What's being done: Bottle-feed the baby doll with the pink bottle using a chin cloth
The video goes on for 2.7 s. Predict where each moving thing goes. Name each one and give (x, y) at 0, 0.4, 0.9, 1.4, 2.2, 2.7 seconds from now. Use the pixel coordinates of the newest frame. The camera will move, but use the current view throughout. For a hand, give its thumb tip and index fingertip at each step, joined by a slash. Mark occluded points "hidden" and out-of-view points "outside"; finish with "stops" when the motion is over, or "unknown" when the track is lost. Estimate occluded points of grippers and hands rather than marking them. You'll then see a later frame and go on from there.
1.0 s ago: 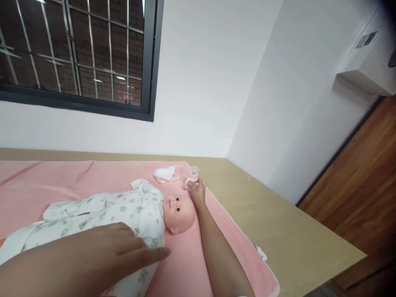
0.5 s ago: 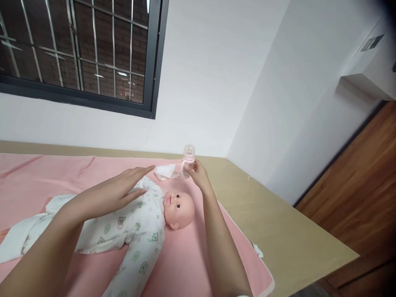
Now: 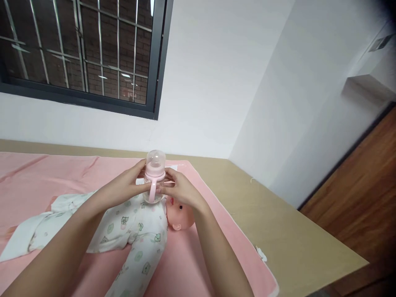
pink baby bottle with handles: (154, 183) (152, 177) (144, 168) (127, 171) (109, 174) (105, 176)
clear plastic bottle cap: (156, 161) (163, 163) (185, 156) (195, 183) stops
left hand: (161, 185)/(162, 162) (154, 181)/(159, 163) (143, 175)/(147, 156) unknown
right hand: (151, 192)/(153, 173) (160, 182)/(167, 157) (184, 159)/(192, 146) (194, 185)/(198, 177) (194, 181)/(200, 179) (194, 181)/(200, 179)

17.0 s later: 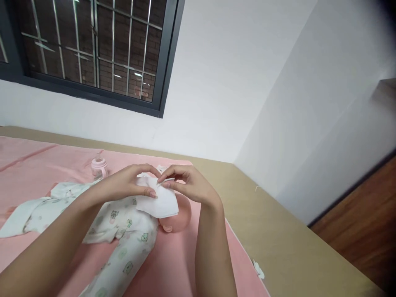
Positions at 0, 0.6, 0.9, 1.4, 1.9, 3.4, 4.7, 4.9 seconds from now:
white chin cloth: (157, 199) (137, 193) (138, 203) (153, 208) (153, 209) (158, 197) (158, 194) (157, 198)
left hand: (158, 192)/(161, 178) (143, 190)/(142, 189) (152, 197)/(141, 198) (160, 201)/(154, 201) (157, 200)/(153, 200) (159, 191)/(161, 194) (153, 187)/(161, 190) (155, 191)/(159, 198)
right hand: (161, 184)/(158, 183) (168, 164)/(166, 162) (174, 172)/(173, 171) (172, 183)/(173, 183) stops

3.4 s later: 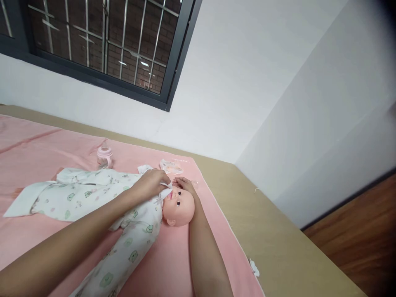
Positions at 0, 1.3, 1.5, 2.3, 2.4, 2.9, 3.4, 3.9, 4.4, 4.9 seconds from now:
white chin cloth: (163, 191) (164, 188) (164, 192) (160, 205) (160, 205) (160, 201) (163, 193) (164, 190) (163, 198) (165, 194)
left hand: (165, 185)/(167, 188) (160, 181)/(167, 185) (163, 185)/(166, 192) (165, 194)/(159, 194) (164, 194)/(159, 194) (161, 190)/(159, 193) (164, 186)/(168, 189) (162, 185)/(170, 186) (166, 194)/(173, 194) (166, 188)/(172, 189)

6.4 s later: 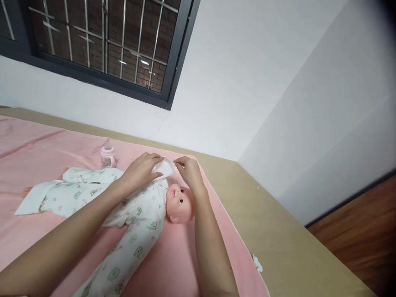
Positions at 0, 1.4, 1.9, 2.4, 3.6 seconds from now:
pink baby bottle with handles: (108, 156) (107, 155) hidden hidden (121, 145)
clear plastic bottle cap: hidden hidden hidden (194, 175) (197, 153)
white chin cloth: (163, 168) (175, 156) (174, 162) stops
left hand: (161, 173)/(163, 159) (106, 158)/(99, 145) unknown
right hand: (178, 164)/(171, 163) (181, 162)/(180, 152) (181, 166)/(184, 155) (193, 175)/(201, 170) (193, 155)/(202, 149)

